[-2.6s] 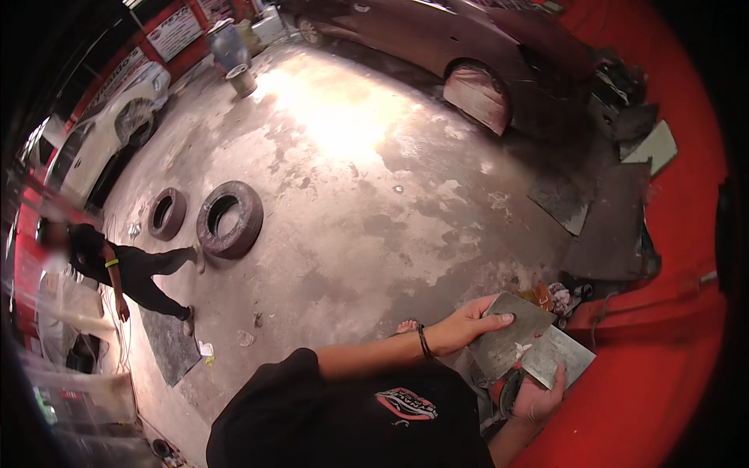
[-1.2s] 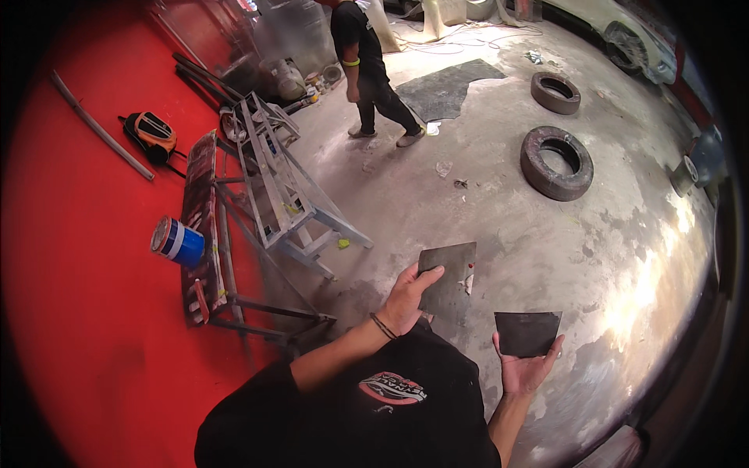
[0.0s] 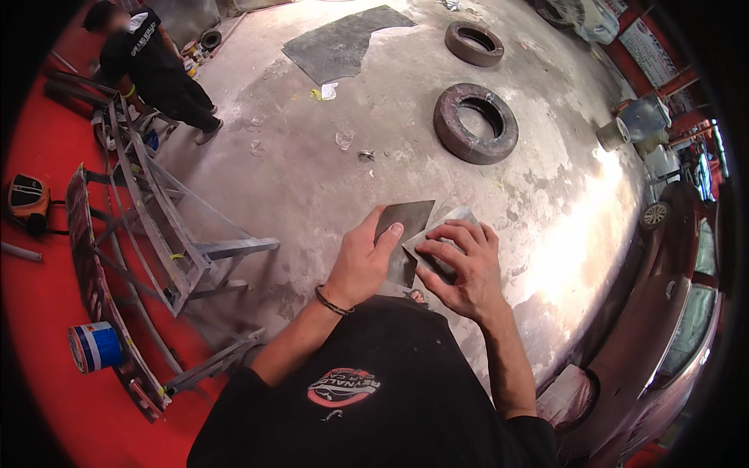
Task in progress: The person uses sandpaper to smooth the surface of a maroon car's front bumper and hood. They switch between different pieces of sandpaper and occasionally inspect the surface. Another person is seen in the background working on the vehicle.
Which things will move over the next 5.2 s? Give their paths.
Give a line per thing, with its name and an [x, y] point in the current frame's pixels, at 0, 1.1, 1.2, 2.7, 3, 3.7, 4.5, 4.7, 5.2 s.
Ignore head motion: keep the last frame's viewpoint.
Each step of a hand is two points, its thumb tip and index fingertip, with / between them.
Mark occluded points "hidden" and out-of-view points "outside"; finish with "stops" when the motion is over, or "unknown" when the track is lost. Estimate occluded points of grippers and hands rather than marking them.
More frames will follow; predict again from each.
large metal putty plate with pink filler: [401, 238] [370, 231] [366, 236] [384, 204] [441, 247] [376, 226] [417, 336] [410, 390] [399, 443]
small metal putty spreader: [442, 241] [429, 214] [415, 225] [631, 241] [491, 243] [420, 273] [463, 382] [423, 426] outside
left hand: [398, 225]/[394, 212] [364, 222]/[362, 206] [361, 224]/[359, 209] [374, 198]/[386, 189] [440, 237]/[435, 216] [372, 217]/[380, 204] [422, 335]/[434, 319] [409, 397]/[424, 380] [402, 448]/[412, 439]
right hand: [425, 271]/[425, 249] [430, 256]/[415, 239] [424, 259]/[408, 243] [613, 250]/[628, 226] [467, 264]/[470, 237] [414, 320]/[413, 283] [427, 394]/[440, 383] [392, 431]/[405, 427] [360, 462]/[380, 466]

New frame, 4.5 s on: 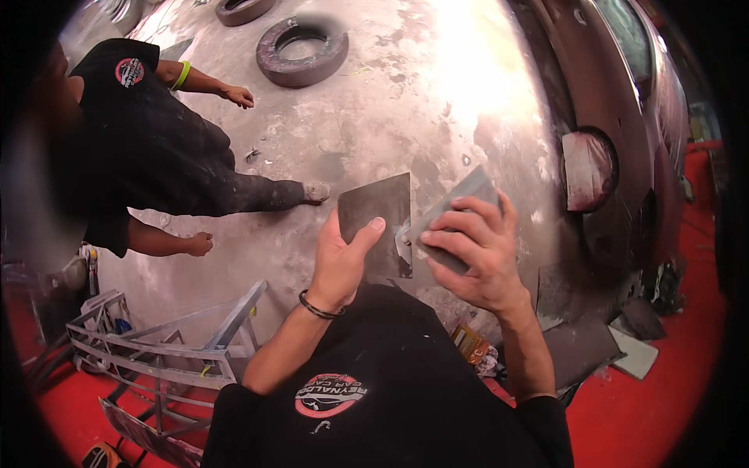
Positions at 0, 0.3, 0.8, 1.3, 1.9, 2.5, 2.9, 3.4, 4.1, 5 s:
large metal putty plate with pink filler: [377, 225] [435, 274] [488, 323] [511, 346] [568, 326] [496, 272] [508, 274] [528, 273] [509, 386] [559, 304]
small metal putty spreader: [459, 219] [483, 291] [492, 366] [518, 371] [510, 375] [512, 343] [506, 316] [528, 345] [512, 409] [557, 340]
left hand: [377, 220]/[376, 198] [440, 280]/[437, 254] [495, 324]/[495, 309] [513, 346]/[518, 341] [570, 329]/[574, 319] [505, 265]/[505, 257] [512, 275]/[514, 267] [533, 272]/[528, 269] [516, 388]/[521, 375] [569, 301]/[564, 292]
right hand: [443, 262]/[438, 241] [464, 321]/[468, 307] [477, 370]/[496, 357] [499, 368]/[517, 361] [489, 371]/[511, 365] [488, 338]/[504, 327] [480, 313]/[495, 303] [499, 351]/[527, 338] [500, 406]/[514, 400] [540, 345]/[557, 336]

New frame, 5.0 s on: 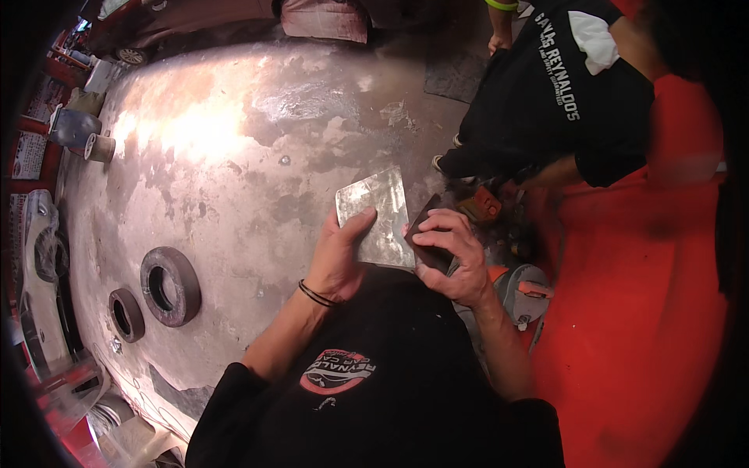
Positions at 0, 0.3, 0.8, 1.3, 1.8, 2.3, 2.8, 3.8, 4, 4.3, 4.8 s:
large metal putty plate with pink filler: [377, 219] [330, 178] [297, 164] [219, 108] outside [343, 136] [294, 103] [286, 107] [270, 121] [291, 129] [306, 156]
small metal putty spreader: [431, 235] [407, 178] [335, 163] [368, 134] [377, 139] [395, 130] [352, 145] [390, 113] [300, 132] [266, 157] [308, 166]
left hand: [373, 210]/[371, 193] [329, 165]/[333, 152] [294, 159]/[295, 149] [201, 109]/[207, 96] outside [332, 127]/[340, 122] [289, 107]/[286, 90] [271, 99]/[303, 95] [267, 121]/[295, 117] [284, 124]/[315, 131] [298, 124]/[333, 136]
right hand: [420, 270]/[418, 242] [395, 212]/[387, 185] [332, 192]/[321, 169] [358, 153]/[346, 129] [372, 164]/[365, 137] [384, 149]/[380, 120] [330, 182]/[322, 159] [380, 152]/[382, 107] [303, 188]/[288, 137] [266, 202]/[256, 158] [303, 213]/[294, 170]

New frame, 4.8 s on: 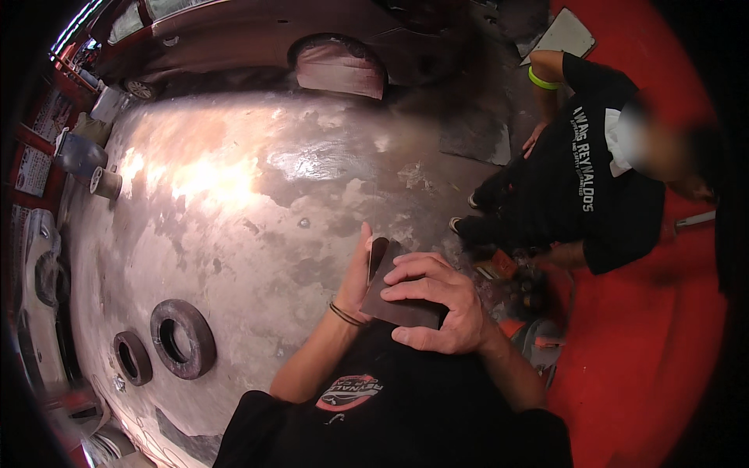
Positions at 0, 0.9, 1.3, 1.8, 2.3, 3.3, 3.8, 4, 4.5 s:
large metal putty plate with pink filler: [374, 257] [392, 256] [454, 328] [437, 380] [437, 378] [537, 284] [529, 143] [502, 97] [458, 78]
small metal putty spreader: [404, 289] [464, 329] [496, 342] [492, 365] [488, 402] [635, 156] hidden hidden hidden
left hand: [365, 224]/[401, 238] [397, 262]/[390, 240] [460, 336]/[457, 313] [436, 386]/[430, 368] [440, 383]/[437, 365] [546, 288]/[541, 283] [534, 144]/[532, 148] [504, 94]/[501, 96] [458, 72]/[453, 77]
right hand: [400, 331]/[392, 294] [477, 319]/[458, 311] [503, 328]/[488, 327] [492, 369]/[486, 353] [477, 427]/[481, 402] [648, 166]/[632, 129] [531, 284]/[528, 293] [523, 286]/[522, 292] [560, 80]/[560, 83]

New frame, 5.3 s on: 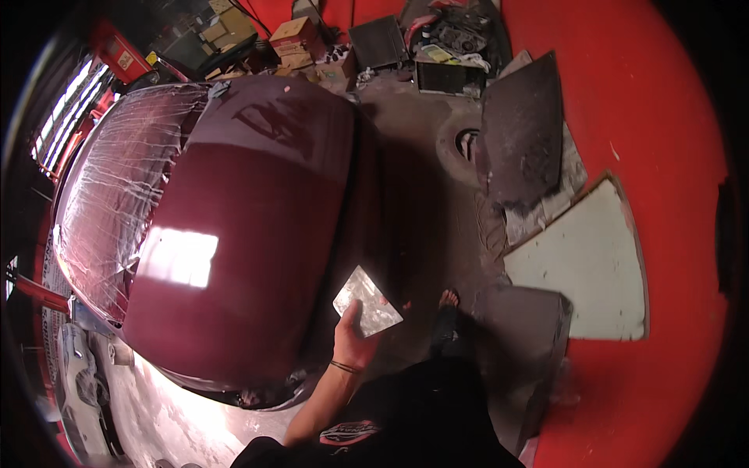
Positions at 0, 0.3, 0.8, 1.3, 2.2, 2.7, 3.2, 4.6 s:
large metal putty plate with pink filler: [367, 303] [376, 213] [408, 85] [373, 52] [323, 66] hidden hidden hidden
small metal putty spreader: hidden [512, 200] [437, 81] [384, 45] [328, 61] hidden hidden hidden
small yellow tin can: hidden [315, 75] [315, 75] [315, 75] [315, 75] [315, 75] [316, 80] [335, 11]
left hand: [355, 303]/[367, 290] [366, 209]/[374, 207] [402, 80]/[410, 84] [369, 49]/[375, 51] [321, 65]/[321, 69] [427, 59]/[432, 61] [437, 47]/[445, 48] [437, 66]/[441, 70]
right hand: [496, 399]/[494, 404] [528, 186]/[510, 193] [442, 71]/[432, 81] [434, 30]/[433, 39] [330, 47]/[321, 45] [325, 76]/[316, 75] [324, 80]/[311, 80] [331, 30]/[328, 39]

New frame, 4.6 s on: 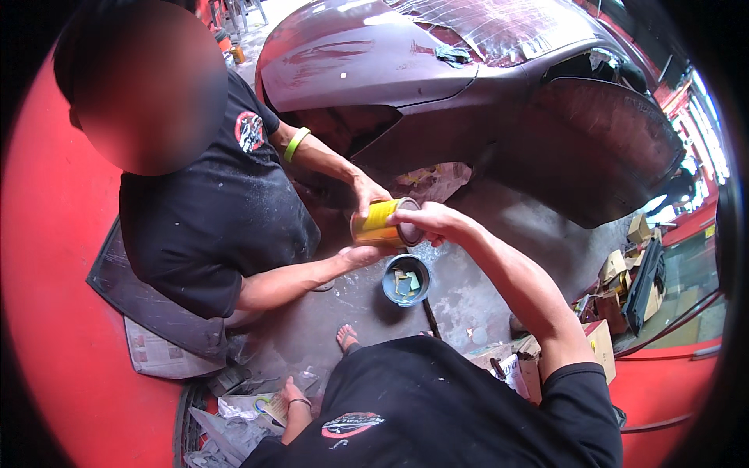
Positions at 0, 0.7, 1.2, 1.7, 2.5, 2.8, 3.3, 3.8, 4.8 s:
large metal putty plate with pink filler: hidden [329, 344] [428, 303] [458, 319] [430, 330] [435, 349] [478, 357] [467, 333] [432, 314]
small metal putty spreader: hidden hidden [461, 299] [473, 320] [490, 353] [485, 363] [514, 369] [508, 360] [506, 354]
small yellow tin can: [386, 223] [346, 230] [346, 230] [346, 230] [346, 230] [346, 230] [346, 230] [346, 230] hidden
left hand: [288, 375]/[288, 379] [311, 342]/[317, 334] [419, 300]/[417, 292] [455, 324]/[457, 309] [430, 321]/[440, 323] [433, 343]/[439, 337] [475, 352]/[482, 343] [464, 333]/[468, 321] [435, 307]/[435, 298]
right hand: [392, 218]/[414, 235] [403, 308]/[407, 277] [479, 323]/[473, 320] [472, 321]/[458, 322] [493, 358]/[491, 345] [490, 367]/[483, 353] [537, 382]/[524, 358] [531, 370]/[515, 346] [523, 360]/[514, 343]

